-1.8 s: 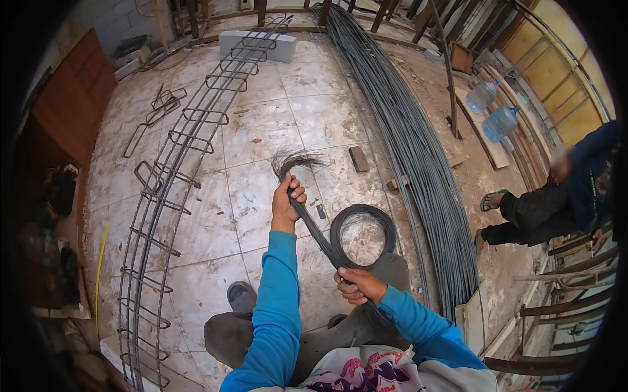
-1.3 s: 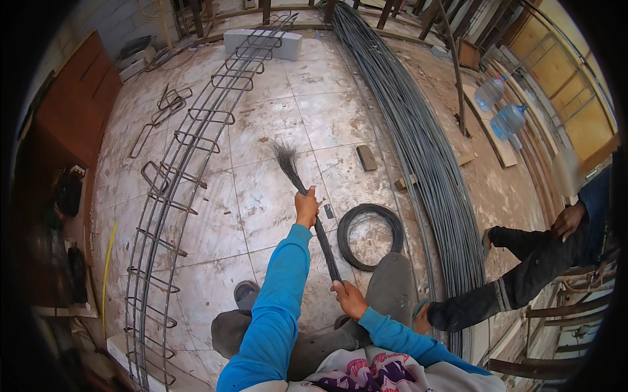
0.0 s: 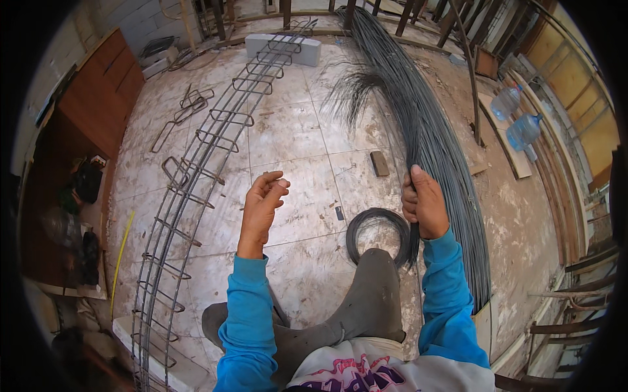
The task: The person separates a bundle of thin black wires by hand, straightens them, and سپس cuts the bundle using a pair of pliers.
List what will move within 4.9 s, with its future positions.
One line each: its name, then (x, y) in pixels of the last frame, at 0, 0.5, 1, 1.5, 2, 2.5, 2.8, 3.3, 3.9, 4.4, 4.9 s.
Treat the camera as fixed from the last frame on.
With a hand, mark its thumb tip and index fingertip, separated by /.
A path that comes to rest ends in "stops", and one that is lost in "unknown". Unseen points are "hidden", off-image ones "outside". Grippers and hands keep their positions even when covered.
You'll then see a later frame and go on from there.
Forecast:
bundle of thin black wires: (407, 122) (552, 146) (424, 10) (326, 177) (351, 145) (325, 189) (311, 184) (328, 104) (376, 90) (331, 138) (426, 73)
left hand: (286, 182)/(284, 174) (267, 213)/(261, 202) (258, 265)/(249, 243) (260, 277)/(246, 253) (331, 198)/(327, 197) (314, 231)/(321, 244) (307, 218)/(311, 223) (322, 176)/(324, 183) (345, 158)/(349, 167) (327, 196)/(333, 204) (381, 120)/(378, 127)

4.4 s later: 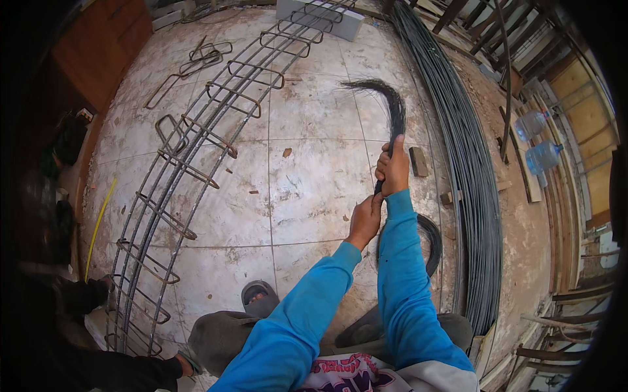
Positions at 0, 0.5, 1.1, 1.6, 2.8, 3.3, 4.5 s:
bundle of thin black wires: (397, 122) (577, 96) (446, 88) (563, 81) (532, 88) (359, 169) (487, 163)
left hand: (380, 195)/(380, 205) (513, 123)/(493, 127) (424, 182)/(418, 189) (482, 125)/(466, 132) (495, 118)/(472, 117) (356, 230)/(363, 245) (414, 215)/(399, 214)
right hand: (406, 138)/(387, 151) (572, 94)/(552, 99) (457, 116)/(440, 132) (466, 108)/(445, 115) unknown

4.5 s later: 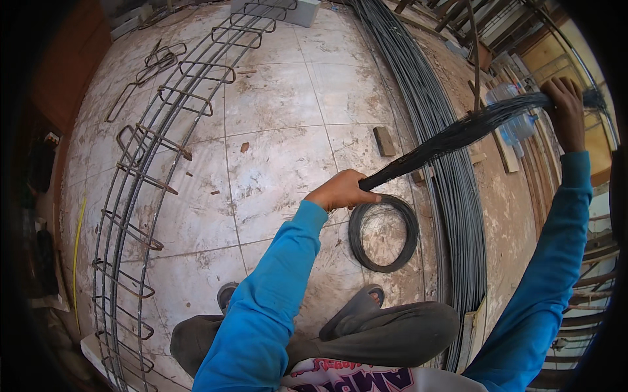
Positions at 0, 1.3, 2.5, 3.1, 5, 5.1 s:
bundle of thin black wires: (461, 134) (313, 179) (324, 159) (481, 116) (314, 184) (321, 184)
left hand: (384, 197)/(368, 197) (325, 206)/(322, 219) (337, 188)/(338, 201) (583, 152)/(568, 150) (319, 223)/(324, 239) (321, 227)/(327, 243)
right hand: (548, 97)/(556, 91) (313, 231)/(309, 236) (326, 219)/(317, 225) (428, 174)/(412, 153) (314, 172)/(311, 180) (319, 165)/(316, 173)

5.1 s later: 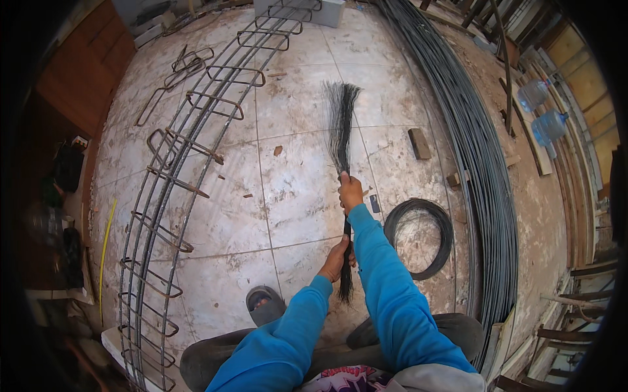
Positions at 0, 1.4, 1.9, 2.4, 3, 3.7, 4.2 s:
bundle of thin black wires: (345, 191) (509, 53) (380, 156) (496, 62) (370, 155) (357, 193) (393, 144)
left hand: (346, 235)/(352, 250) (442, 113)/(425, 113) (379, 220)/(376, 227) (440, 114)/(422, 112) (387, 234)/(386, 244) (372, 265)/(372, 272) (384, 216)/(348, 182)

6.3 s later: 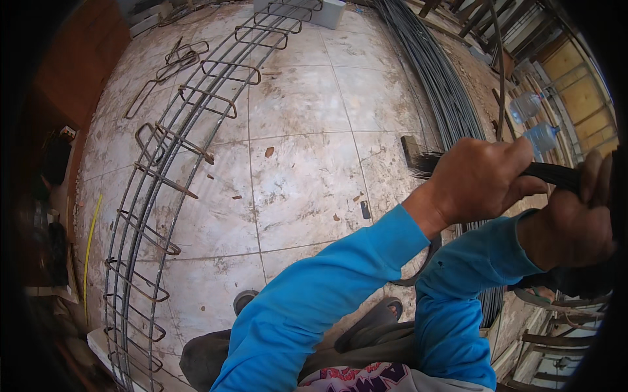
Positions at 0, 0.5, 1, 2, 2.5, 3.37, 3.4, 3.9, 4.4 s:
bundle of thin black wires: (589, 181) (353, 177) (594, 192) (395, 178) (383, 191) (378, 189) (377, 189) (391, 193) (379, 220)
left hand: (540, 191)/(517, 163) (353, 239)/(351, 247) (512, 199)/(493, 182) (413, 224)/(412, 231) (379, 177)/(380, 174) (415, 219)/(413, 218) (416, 220)/(413, 219) (289, 117)/(291, 112) (262, 144)/(289, 134)

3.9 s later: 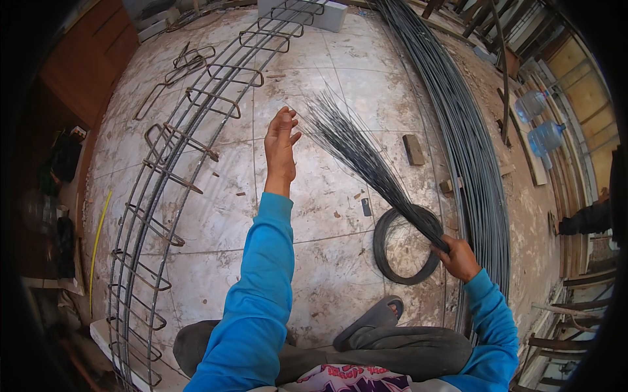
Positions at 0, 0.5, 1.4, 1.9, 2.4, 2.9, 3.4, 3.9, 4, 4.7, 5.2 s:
bundle of thin black wires: (388, 188) (375, 215) (375, 219) (442, 236) (408, 193) (415, 204) (378, 228) (374, 223) (372, 214) (376, 202) (374, 211)
left hand: (284, 114)/(287, 110) (259, 140)/(284, 131) (272, 132)/(283, 133) (384, 173)/(403, 184) (310, 121)/(316, 141) (344, 125)/(352, 145) (350, 167)/(349, 183) (353, 171)/(353, 187) (360, 166)/(359, 184) (373, 158)/(369, 171) (367, 151)/(362, 163)
right hand: (435, 250)/(440, 245) (428, 269)/(433, 265) (430, 266)/(435, 263) (385, 196)/(392, 192) (454, 241)/(459, 236) (449, 251)/(457, 243) (488, 307)/(473, 290) (391, 280)/(403, 261) (391, 288)/(394, 283) (375, 271)/(391, 253) (379, 263)/(375, 267)

